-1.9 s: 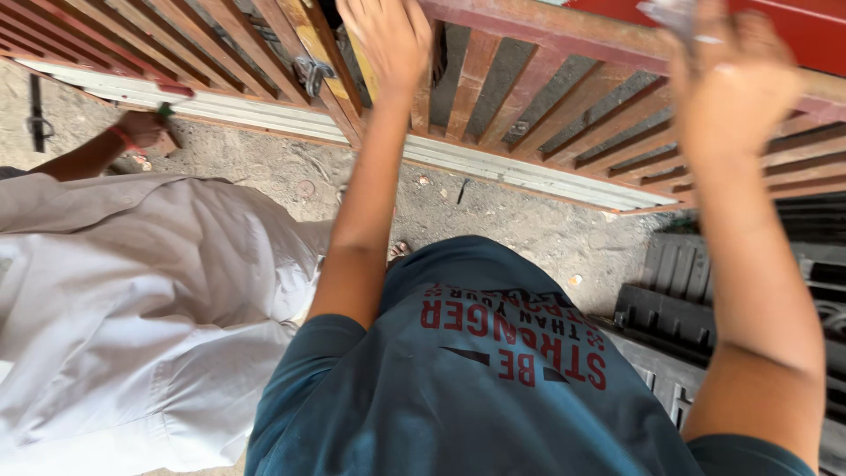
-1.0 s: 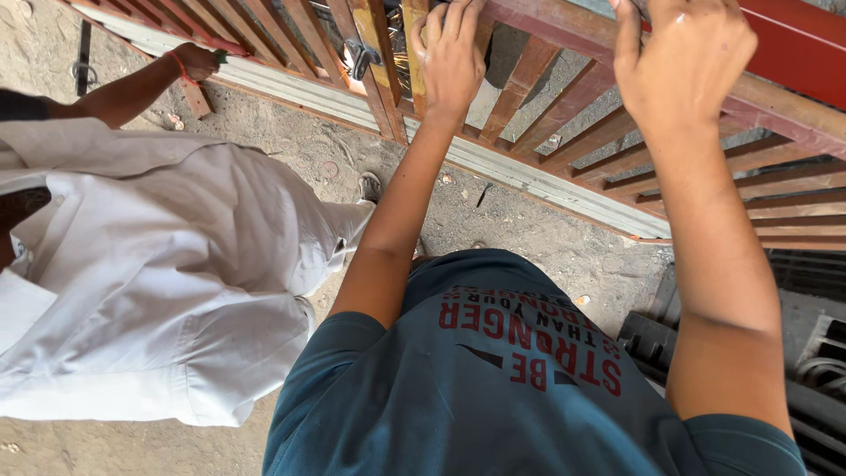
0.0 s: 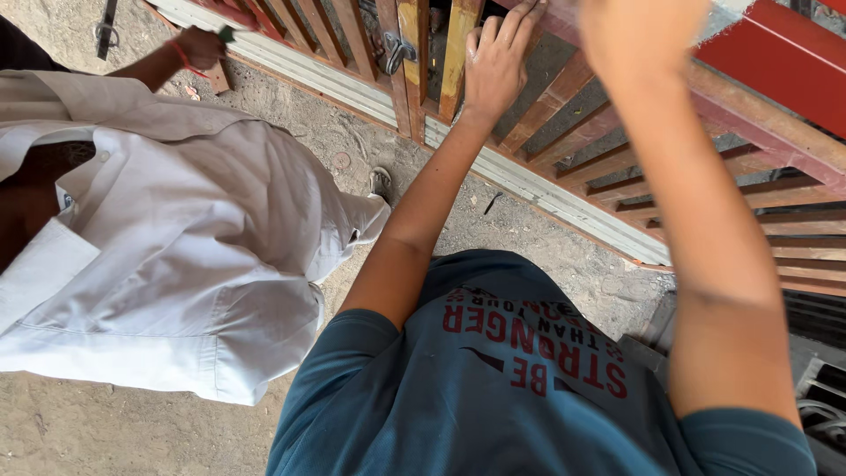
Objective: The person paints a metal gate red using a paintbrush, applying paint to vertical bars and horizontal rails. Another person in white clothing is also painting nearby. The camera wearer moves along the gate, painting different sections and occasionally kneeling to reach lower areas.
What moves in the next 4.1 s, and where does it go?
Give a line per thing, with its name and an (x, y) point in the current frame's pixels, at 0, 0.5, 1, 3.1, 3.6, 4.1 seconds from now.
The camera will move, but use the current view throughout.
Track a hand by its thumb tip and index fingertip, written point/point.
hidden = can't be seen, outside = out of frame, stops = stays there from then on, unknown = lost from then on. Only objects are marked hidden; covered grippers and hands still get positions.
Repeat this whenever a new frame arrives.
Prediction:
small red paint roller with gray handle: (736, 76) (754, 93) outside hidden hidden hidden
right hand: outside (771, 109)/(751, 119) (661, 15)/outside unknown

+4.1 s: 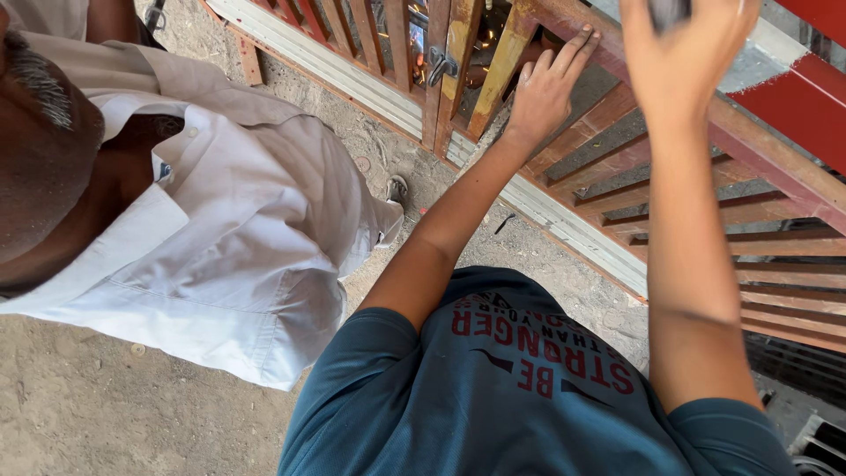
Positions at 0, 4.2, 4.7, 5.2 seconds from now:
left hand: (551, 82)/(592, 29) (549, 86)/(572, 35) (550, 83)/(578, 31) (550, 88)/(569, 44)

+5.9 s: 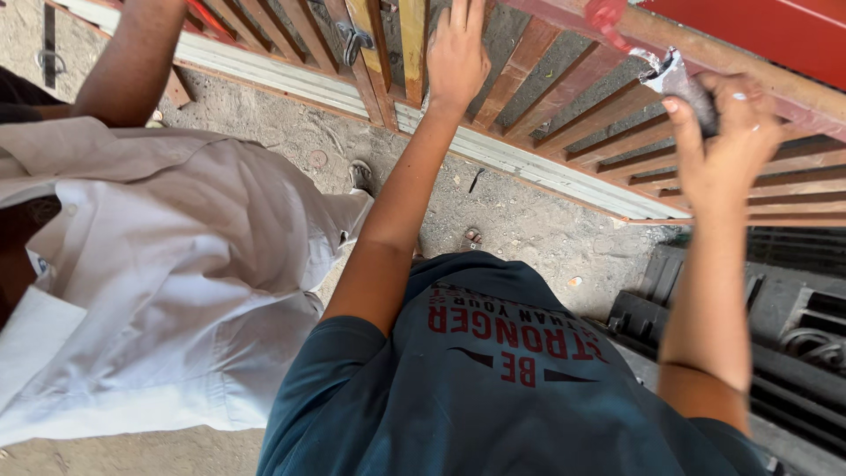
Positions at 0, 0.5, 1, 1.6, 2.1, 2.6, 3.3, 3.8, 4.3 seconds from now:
small red paint roller with gray handle: (664, 73) outside outside outside outside hidden hidden (657, 134) (699, 143)
left hand: (471, 41)/outside (464, 42)/outside (469, 35)/outside (468, 38)/outside (467, 42)/outside (467, 42)/outside (474, 42)/outside (479, 49)/(486, 16) (478, 52)/(480, 30)
right hand: (650, 94)/(680, 82) (507, 8)/outside outside outside (753, 36)/outside outside (674, 15)/(681, 2) (665, 167)/(686, 144) (707, 179)/(691, 176)

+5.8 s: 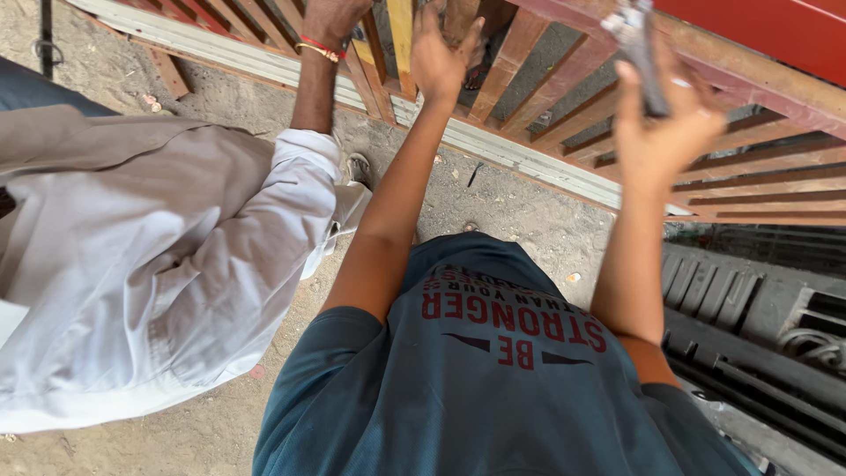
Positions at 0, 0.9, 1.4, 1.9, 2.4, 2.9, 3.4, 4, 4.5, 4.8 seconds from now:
small red paint roller with gray handle: (628, 25) outside (751, 97) (671, 41) outside outside outside (779, 175) (821, 362) (770, 364)
left hand: (479, 19)/(437, 1) (456, 36)/outside outside outside outside unknown
right hand: (633, 65)/(670, 31) (580, 20)/outside (725, 122)/(775, 90) (667, 98)/(703, 68) (576, 25)/outside (551, 7)/outside (567, 52)/(593, 22) (734, 223)/(757, 207) (769, 379)/(783, 367) (742, 381)/(741, 360)

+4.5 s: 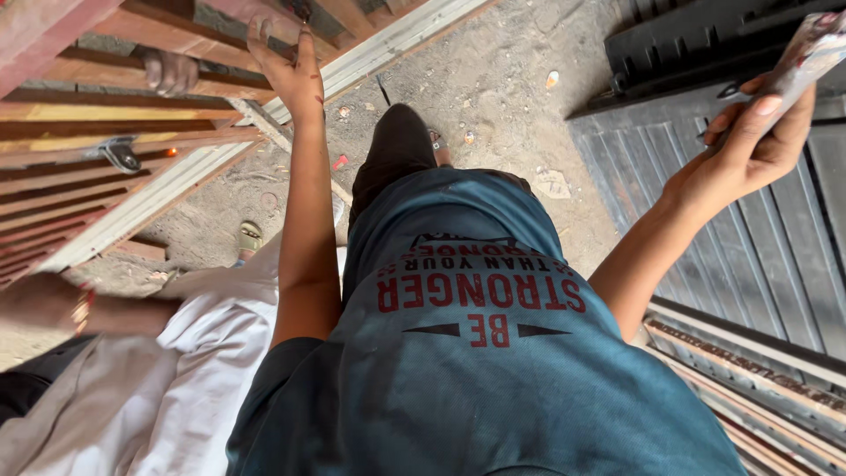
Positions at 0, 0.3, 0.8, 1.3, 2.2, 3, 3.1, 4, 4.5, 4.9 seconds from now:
small red paint roller with gray handle: (818, 40) (770, 79) (788, 4) outside outside outside outside outside outside outside
left hand: (305, 39)/(255, 25) (320, 39)/(264, 22) (310, 61)/(267, 65) (323, 100)/(274, 129) (392, 50)/(325, 88) (348, 18)/(290, 54) (342, 14)/(286, 51) (334, 29)/(278, 60) (346, 26)/(287, 51) (350, 23)/(291, 43)
right hand: (770, 108)/(783, 75) (750, 125)/(739, 98) (757, 71)/(777, 47) outside outside outside outside outside outside outside

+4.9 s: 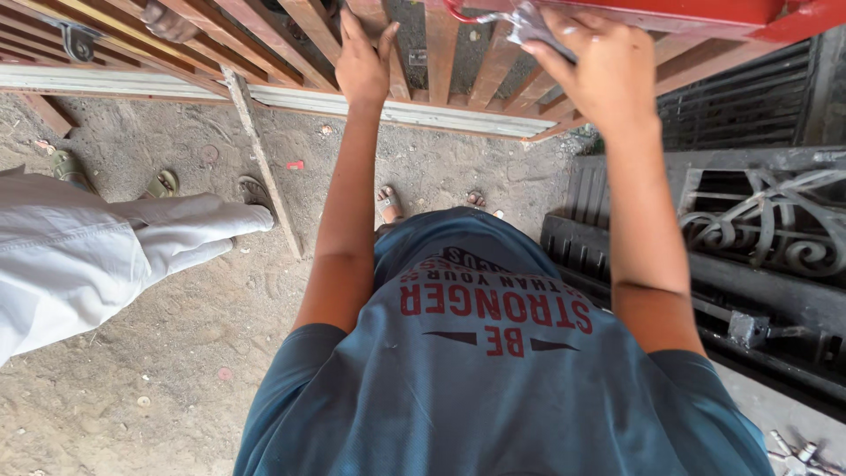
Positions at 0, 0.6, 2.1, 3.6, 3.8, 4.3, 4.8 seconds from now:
small red paint roller with gray handle: (524, 22) (556, 22) (572, 56) outside outside outside (153, 9)
left hand: (398, 28)/(343, 7) (400, 27)/(348, 7) (420, 36)/(380, 19) (365, 27)/outside (373, 30)/(333, 2) (304, 42)/(283, 31) (284, 48)/(243, 14)
right hand: (560, 65)/(575, 23) (561, 60)/(583, 20) (564, 76)/(587, 42) (334, 24)/outside (349, 29)/outside (358, 23)/outside (186, 27)/outside

